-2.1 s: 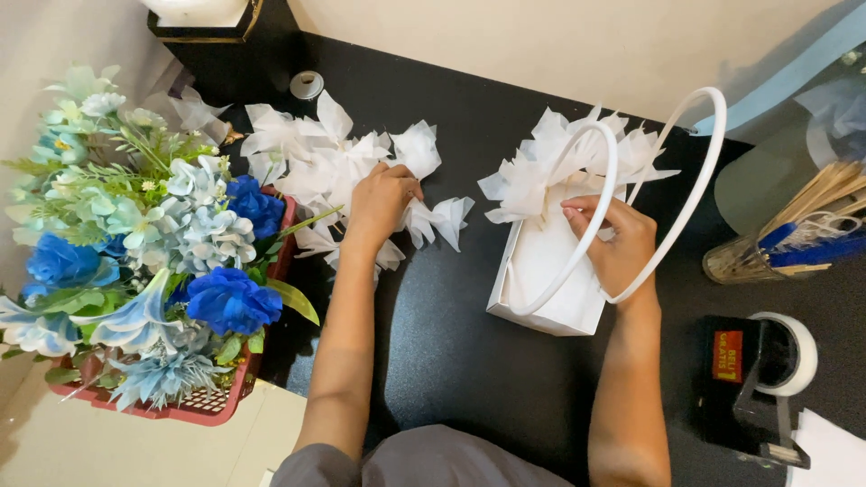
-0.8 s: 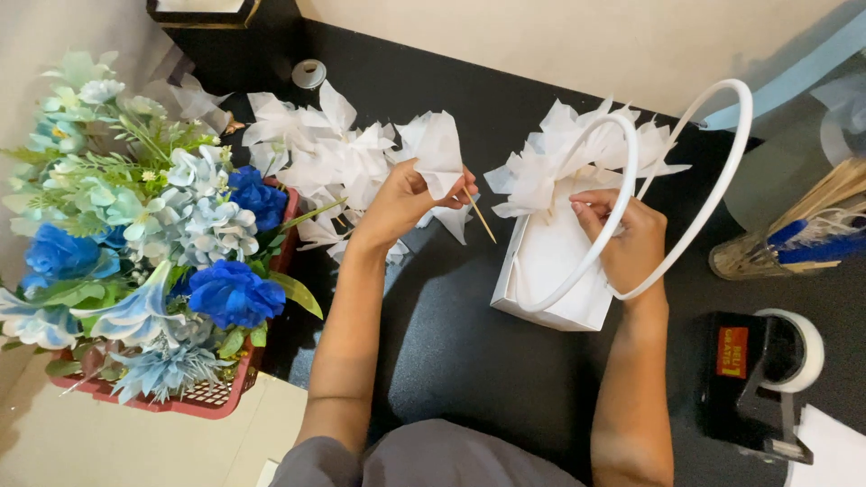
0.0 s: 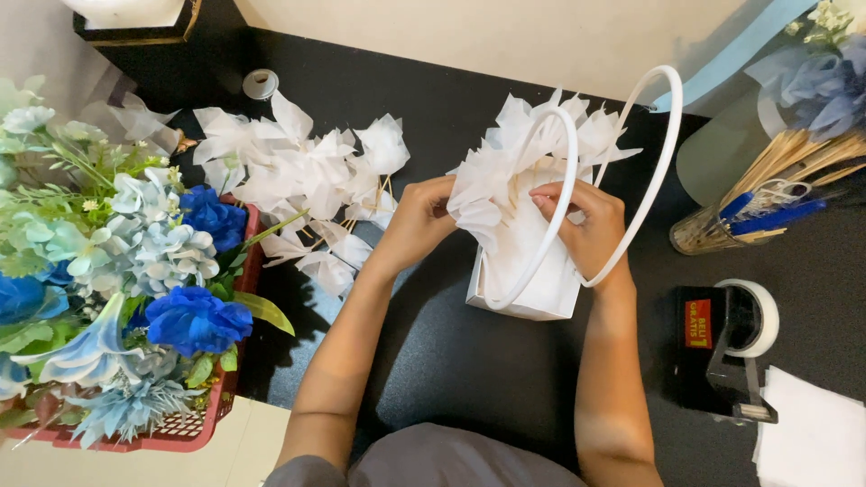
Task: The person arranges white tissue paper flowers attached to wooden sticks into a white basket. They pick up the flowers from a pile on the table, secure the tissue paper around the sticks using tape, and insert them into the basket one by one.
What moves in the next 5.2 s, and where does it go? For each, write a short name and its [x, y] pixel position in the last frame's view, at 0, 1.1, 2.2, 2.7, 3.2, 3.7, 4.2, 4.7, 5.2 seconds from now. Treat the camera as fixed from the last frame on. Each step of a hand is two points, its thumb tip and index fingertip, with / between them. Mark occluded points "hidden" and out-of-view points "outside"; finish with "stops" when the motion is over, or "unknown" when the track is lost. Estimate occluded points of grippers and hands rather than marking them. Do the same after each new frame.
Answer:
left hand: [480, 210]/[484, 198] [483, 214]/[475, 215] [501, 211]/[492, 193] [502, 210]/[486, 182] [504, 207]/[480, 178] [476, 203]/[467, 185] [397, 172]/[392, 158] [375, 207]/[388, 209] [391, 211]/[393, 209]
right hand: [535, 196]/[534, 190] [512, 224]/[507, 224] [507, 235]/[506, 228] [507, 232]/[508, 228] [515, 222]/[517, 214] [514, 218]/[512, 200] [531, 202]/[522, 204] [536, 208]/[522, 210] [532, 210]/[519, 210]

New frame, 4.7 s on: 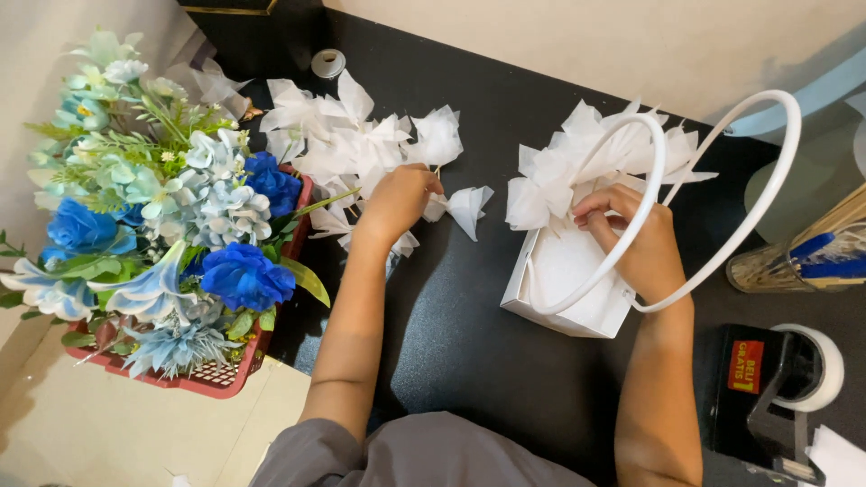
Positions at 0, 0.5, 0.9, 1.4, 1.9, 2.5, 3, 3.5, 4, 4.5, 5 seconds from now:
white tissue flower on a stick: [467, 208] [467, 200] [443, 181] [504, 215] [525, 242] [535, 232] [531, 227] [530, 207] [532, 213] [535, 208] [528, 213]
left hand: [423, 194]/[435, 198] [439, 200]/[440, 199] [465, 196]/[471, 187] [513, 227]/[518, 206] [536, 244]/[538, 234] [542, 244]/[544, 226] [546, 241]/[541, 224] [544, 228]/[539, 214] [540, 234]/[542, 223] [545, 231]/[543, 219] [494, 175]/[497, 160]
right hand: [590, 215]/[576, 215] [586, 217]/[573, 216] [588, 215]/[574, 218] [585, 214]/[573, 216] [576, 223]/[570, 217] [560, 236]/[558, 228] [558, 240]/[549, 229] [555, 245]/[552, 237] stops

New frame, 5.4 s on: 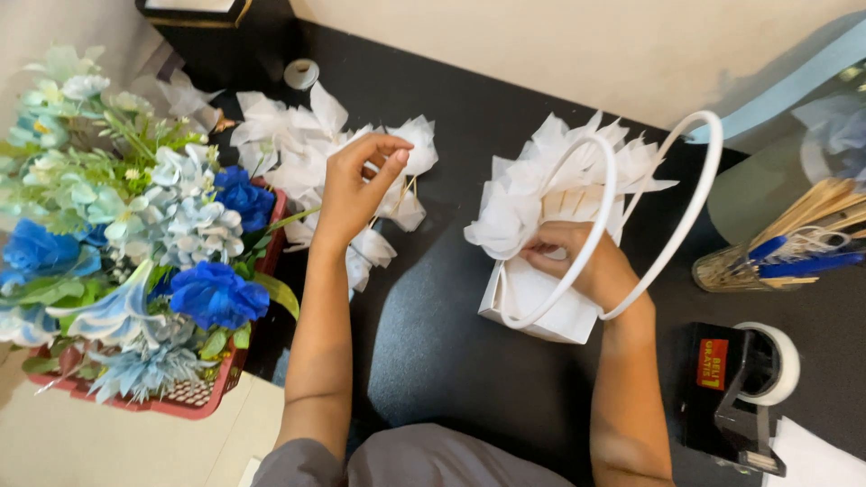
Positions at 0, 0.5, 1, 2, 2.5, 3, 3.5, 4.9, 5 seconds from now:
white tissue flower on a stick: [501, 230] [501, 246] [513, 205] stops
white tissue flower on a stick: [417, 143] [417, 143] [409, 146] [442, 133] [426, 179] [467, 232] [469, 244] [497, 244] [497, 246]
left hand: [409, 153]/[411, 147] [385, 163]/[396, 165] [407, 190]/[407, 187] [432, 182]/[430, 148] [455, 212]/[463, 206] [479, 253]/[482, 244] [492, 258]/[492, 245] [510, 258]/[502, 247] [509, 262]/[501, 252]
right hand: [521, 258]/[523, 255] [525, 267]/[521, 252] [555, 238]/[540, 235] [553, 231]/[537, 232] [553, 232]/[537, 231] [553, 237]/[542, 243] [548, 250]/[513, 236] [517, 270]/[526, 270] [516, 270]/[527, 270]

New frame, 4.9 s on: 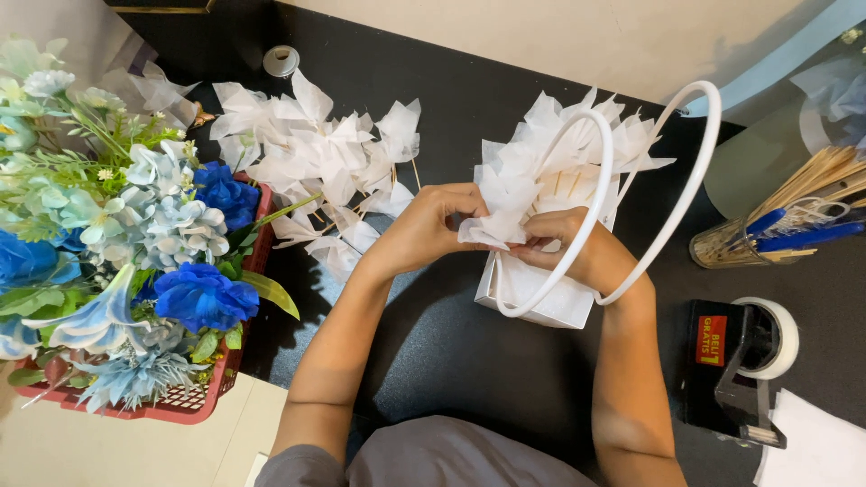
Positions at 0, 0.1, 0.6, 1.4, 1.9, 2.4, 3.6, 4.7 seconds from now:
left hand: [505, 244]/[497, 233] [505, 249]/[496, 238] [505, 249]/[494, 239] [494, 244]/[497, 227] [494, 242]/[493, 231] [492, 237]/[484, 232] [466, 257]/[466, 249] [352, 157]/[359, 146]
right hand: [514, 255]/[523, 255] [513, 255]/[523, 255] [511, 256]/[528, 256] [511, 252]/[527, 254] [510, 250]/[519, 247] [513, 252]/[518, 248] [542, 226]/[524, 228] [541, 221]/[530, 214]

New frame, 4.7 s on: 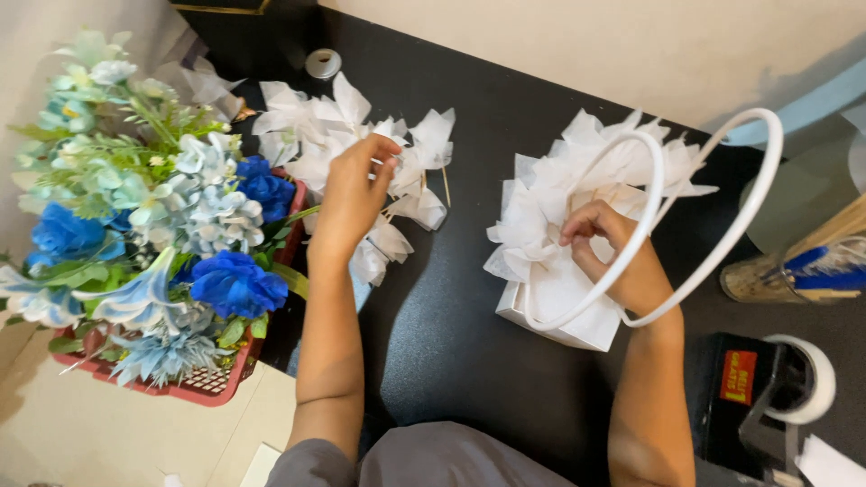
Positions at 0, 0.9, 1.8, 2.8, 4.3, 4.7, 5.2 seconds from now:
white tissue flower on a stick: [432, 141] [428, 134] [476, 133] [454, 184] [534, 273] [522, 275] [499, 271]
left hand: [391, 162]/[398, 151] [445, 170]/[432, 168] [463, 170]/[456, 173] [470, 231]/[462, 205] [520, 267]/[522, 260] [510, 270]/[514, 240] [519, 272]/[513, 259]
right hand: [572, 239]/[562, 231] [572, 240]/[558, 239] [570, 236]/[557, 237] [561, 268]/[538, 274] [536, 281]/[542, 272] stops

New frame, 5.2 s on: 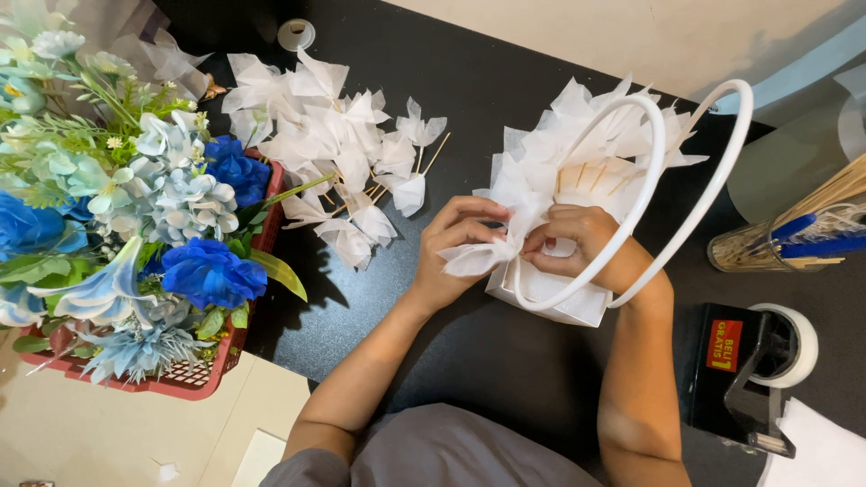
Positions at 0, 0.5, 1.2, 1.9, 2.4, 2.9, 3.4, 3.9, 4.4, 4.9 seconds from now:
white basket with loop handles: [559, 254] [559, 254] [559, 254] [559, 254] [559, 254] [559, 254] [555, 229] [556, 217] [556, 211] [559, 207]
white tissue flower on a stick: [490, 253] [483, 249] [492, 249] [498, 243] [496, 243] [497, 247] [486, 187] stops
left hand: [510, 253]/[503, 240] [513, 248]/[493, 247] [522, 261]/[497, 252] [522, 254]/[496, 252] [521, 254]/[496, 252] [522, 255]/[503, 248] [505, 208]/[500, 195] [471, 201]/[470, 205] [471, 218]/[468, 202] [473, 186]/[481, 163]
right hand: [525, 258]/[530, 252] [523, 255]/[527, 247] [526, 260]/[529, 251] [524, 256]/[528, 251] [525, 256]/[531, 251] [528, 257]/[536, 255] [577, 220]/[576, 227] [683, 217]/[664, 220] [674, 227]/[660, 223] [665, 270]/[648, 267]

